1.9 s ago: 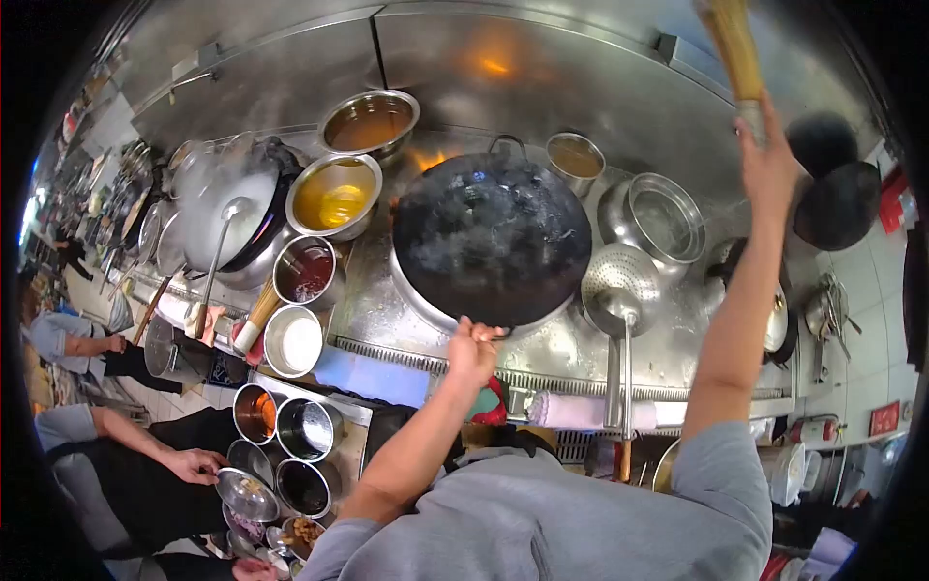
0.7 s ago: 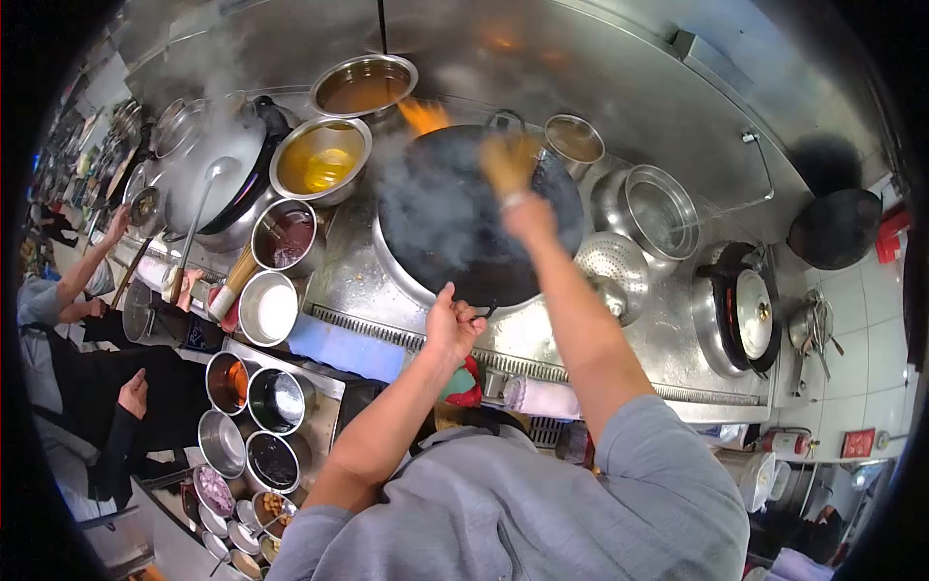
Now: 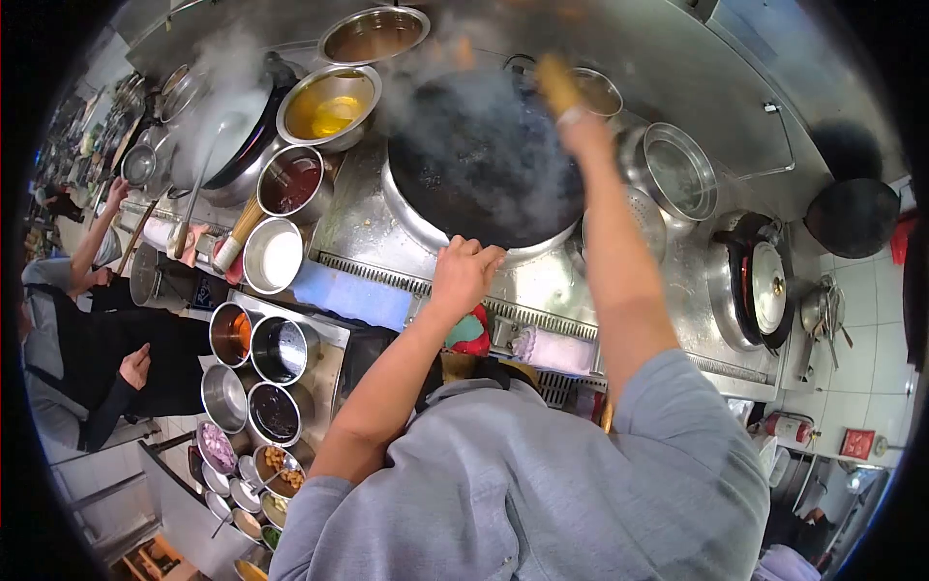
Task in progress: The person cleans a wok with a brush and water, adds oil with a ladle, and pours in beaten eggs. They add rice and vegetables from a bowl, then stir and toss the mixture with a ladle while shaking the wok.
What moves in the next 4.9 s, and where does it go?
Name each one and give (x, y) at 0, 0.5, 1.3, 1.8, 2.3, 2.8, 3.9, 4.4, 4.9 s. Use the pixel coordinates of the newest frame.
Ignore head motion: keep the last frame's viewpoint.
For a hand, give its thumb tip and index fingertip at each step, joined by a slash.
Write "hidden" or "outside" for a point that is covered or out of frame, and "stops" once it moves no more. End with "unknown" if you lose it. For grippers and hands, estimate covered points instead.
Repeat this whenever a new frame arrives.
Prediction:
large black wok: (488, 161) (493, 159) (495, 158) (498, 160) (496, 161) (494, 161) (497, 150) (507, 142) (507, 142)
bamboo wok brush: (560, 93) (536, 119) (566, 106) (618, 129) (514, 207) (508, 226) (614, 289) (574, 310) (574, 310)
left hand: (499, 262)/(501, 254) (497, 259)/(498, 254) (498, 260)/(497, 254) (502, 263)/(499, 257) (503, 264)/(502, 257) (502, 262)/(501, 255) (508, 262)/(505, 255) (514, 311)/(527, 290) (447, 436)/(443, 434)
right hand: (568, 119)/(578, 112) (542, 151)/(552, 153) (569, 151)/(565, 133) (647, 154)/(645, 134) (556, 216)/(541, 196) (561, 243)/(541, 219) (616, 342)/(624, 317) (527, 446)/(531, 425) (494, 579)/(505, 570)

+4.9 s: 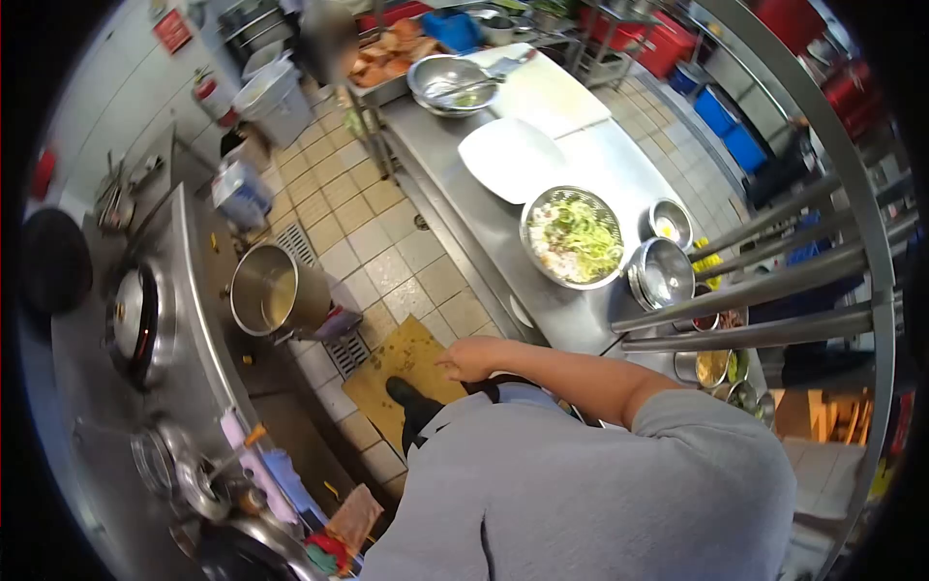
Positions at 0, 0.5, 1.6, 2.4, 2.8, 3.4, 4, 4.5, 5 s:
steel colander bowl of rice and lettuce: (573, 237) (573, 237) (593, 446) (592, 504) (586, 496) (587, 497) (582, 505) (582, 489) (579, 484)
small steel seasoning spoon: hidden hidden (608, 565) (635, 571) (638, 550) (624, 579) (631, 572) (636, 566) (638, 543)
left hand: (400, 480)/(404, 479) (476, 253)/(480, 251) (551, 436)/(559, 430) (562, 493)/(563, 483) (551, 488)/(553, 476) (550, 488)/(552, 478) (549, 494)/(551, 486) (538, 481)/(541, 477) (535, 475)/(537, 467)
right hand: (450, 381)/(438, 365) (490, 317)/(490, 301) outside outside/(633, 578) (644, 559)/(642, 556) outside/(625, 580) (638, 577)/(637, 573) outside/(635, 579) (641, 559)/(640, 553)

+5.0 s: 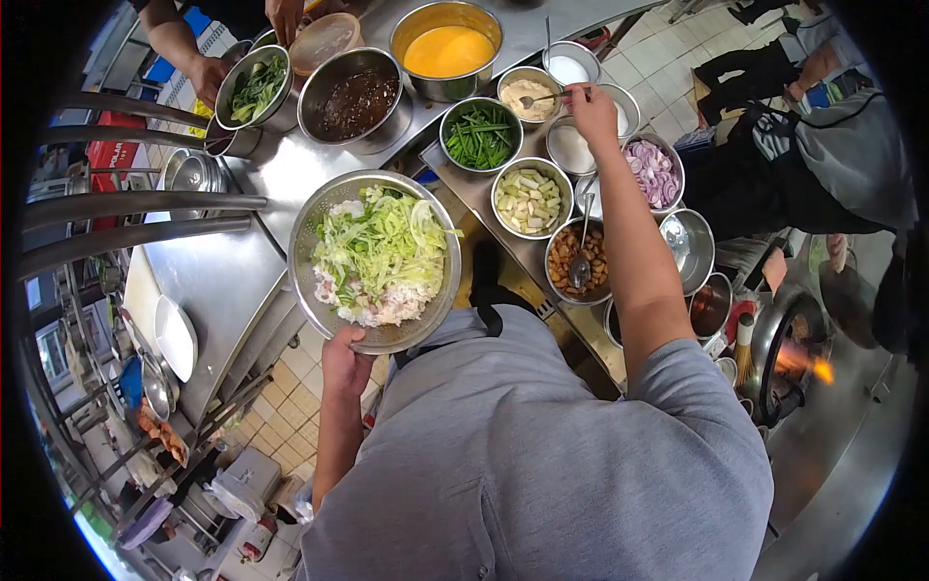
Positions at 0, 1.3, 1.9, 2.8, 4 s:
steel colander bowl of rice and lettuce: (374, 261) (424, 216) (440, 207) (418, 213) (416, 217)
small steel seasoning spoon: (547, 97) (658, 127) (614, 126) (612, 79) (592, 112)
left hand: (356, 330)/(364, 313) (391, 277)/(404, 256) (398, 267)/(409, 249) (382, 276)/(382, 251) (388, 274)/(390, 256)
right hand: (577, 88)/(569, 89) (691, 140)/(685, 135) (650, 139)/(641, 133) (654, 94)/(644, 90) (664, 142)/(648, 131)

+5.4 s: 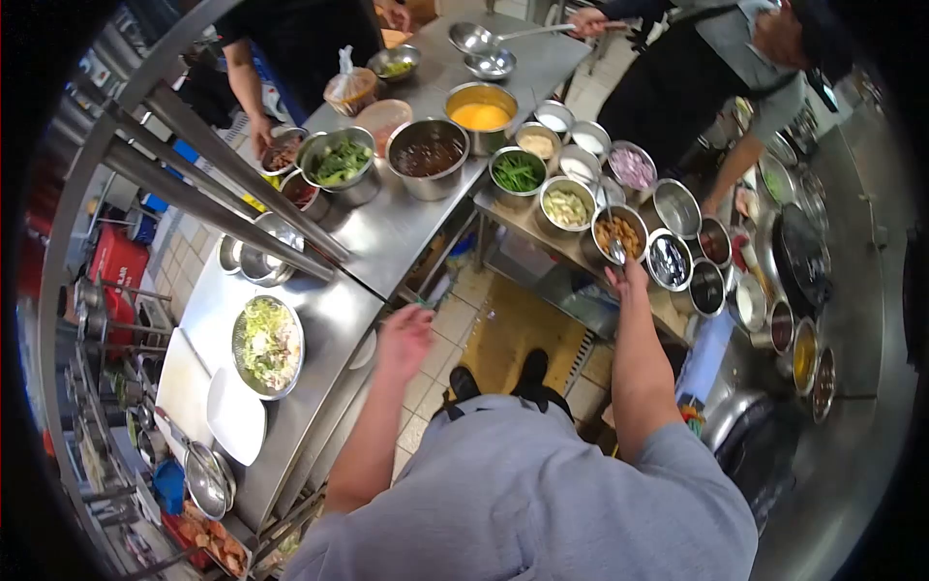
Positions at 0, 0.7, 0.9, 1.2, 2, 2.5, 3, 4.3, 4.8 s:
long steel ladle with wooden handle: hidden hidden hidden hidden (620, 552) outside (737, 533) (745, 483) (766, 476)
steel bowl of golden fried pieces with spoon: (620, 234) (625, 255) (611, 243) (576, 210) (568, 203) stops
steel bowl of pale green chopped vegetables: (566, 205) (557, 210) (523, 248) (557, 285) (620, 233) stops
left hand: (407, 310)/(418, 306) (536, 221)/(536, 227) (496, 256)/(496, 258) (526, 284)/(527, 289) (600, 313)/(584, 325) (590, 419)/(600, 407) (596, 468)/(606, 458) (644, 390)/(639, 388) (614, 361)/(610, 357)
right hand: (622, 251)/(624, 252) (638, 280)/(637, 274) (623, 267)/(621, 264) (597, 239)/(592, 240) (538, 490)/(532, 485) outside (706, 557)/(707, 555) (750, 491)/(750, 485) (775, 480)/(777, 473)

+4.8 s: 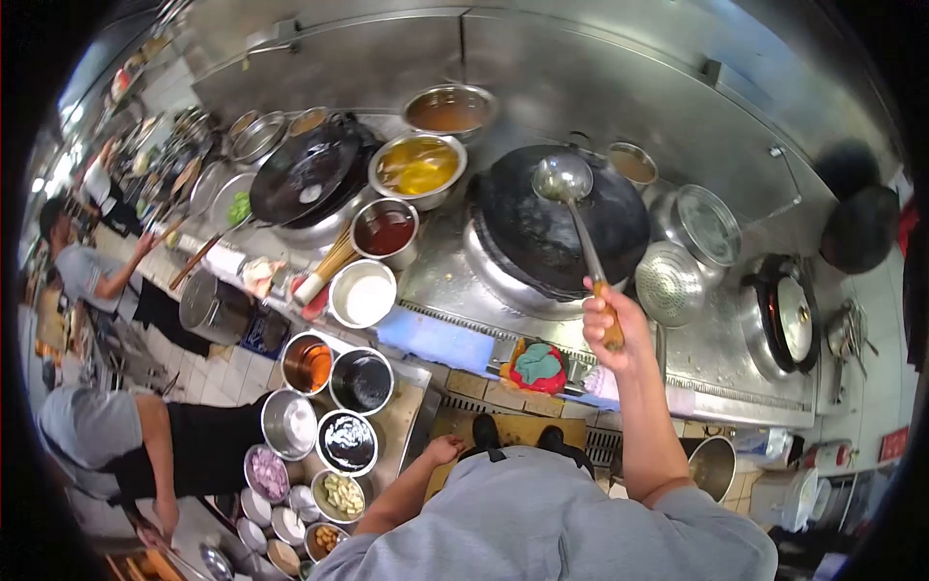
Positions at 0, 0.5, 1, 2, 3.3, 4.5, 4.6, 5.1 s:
long steel ladle with wooden handle: (585, 240) (458, 181) (639, 269) (472, 536) outside outside outside outside
left hand: (464, 445)/(460, 441) (442, 466)/(446, 457) (465, 469)/(465, 469) outside outside outside outside outside
right hand: (606, 285)/(594, 281) (470, 242)/(476, 236) (690, 366)/(690, 335) (590, 565)/outside outside outside outside outside

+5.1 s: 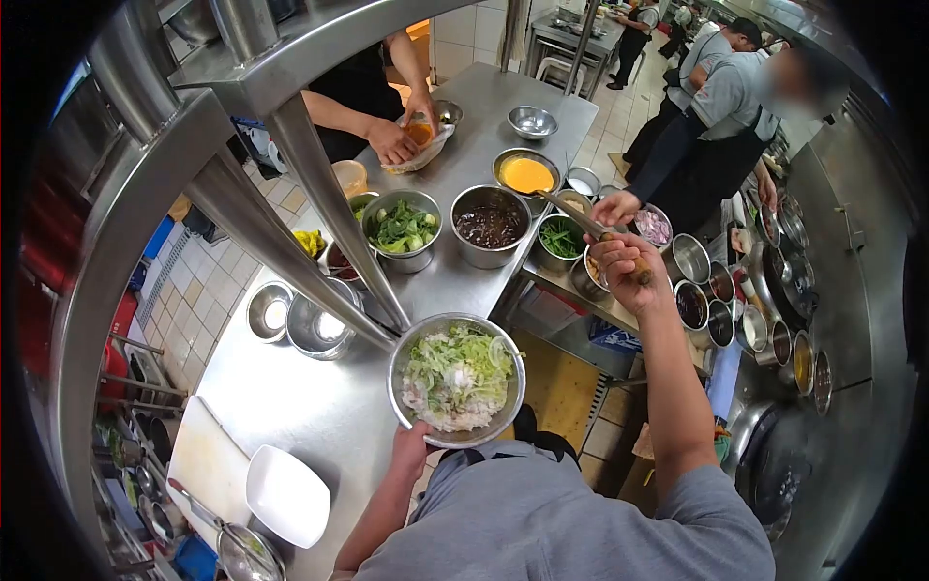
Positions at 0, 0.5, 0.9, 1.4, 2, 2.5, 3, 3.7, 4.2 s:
steel colander bowl of rice and lettuce: (456, 379) (467, 364) (496, 263) (638, 298) (786, 434) (738, 426) (451, 457) (338, 415) (338, 415)
long steel ladle with wooden handle: (573, 215) (580, 203) (614, 225) (747, 439) (797, 534) (778, 517) hidden hidden hidden
left hand: (428, 428)/(427, 413) (435, 414)/(434, 396) (467, 307)/(464, 291) (605, 321)/(603, 314) (762, 436)/(762, 426) (706, 442)/(704, 431) (454, 495)/(455, 481) (439, 453)/(456, 447) (426, 519)/(420, 521)
right hand: (616, 232)/(596, 234) (627, 228)/(603, 226) (662, 265)/(636, 255) (759, 499)/(742, 474) (785, 559)/(785, 547) (754, 536)/(758, 532) (758, 491)/(778, 482) (589, 509)/(586, 481) (724, 506)/(732, 503)

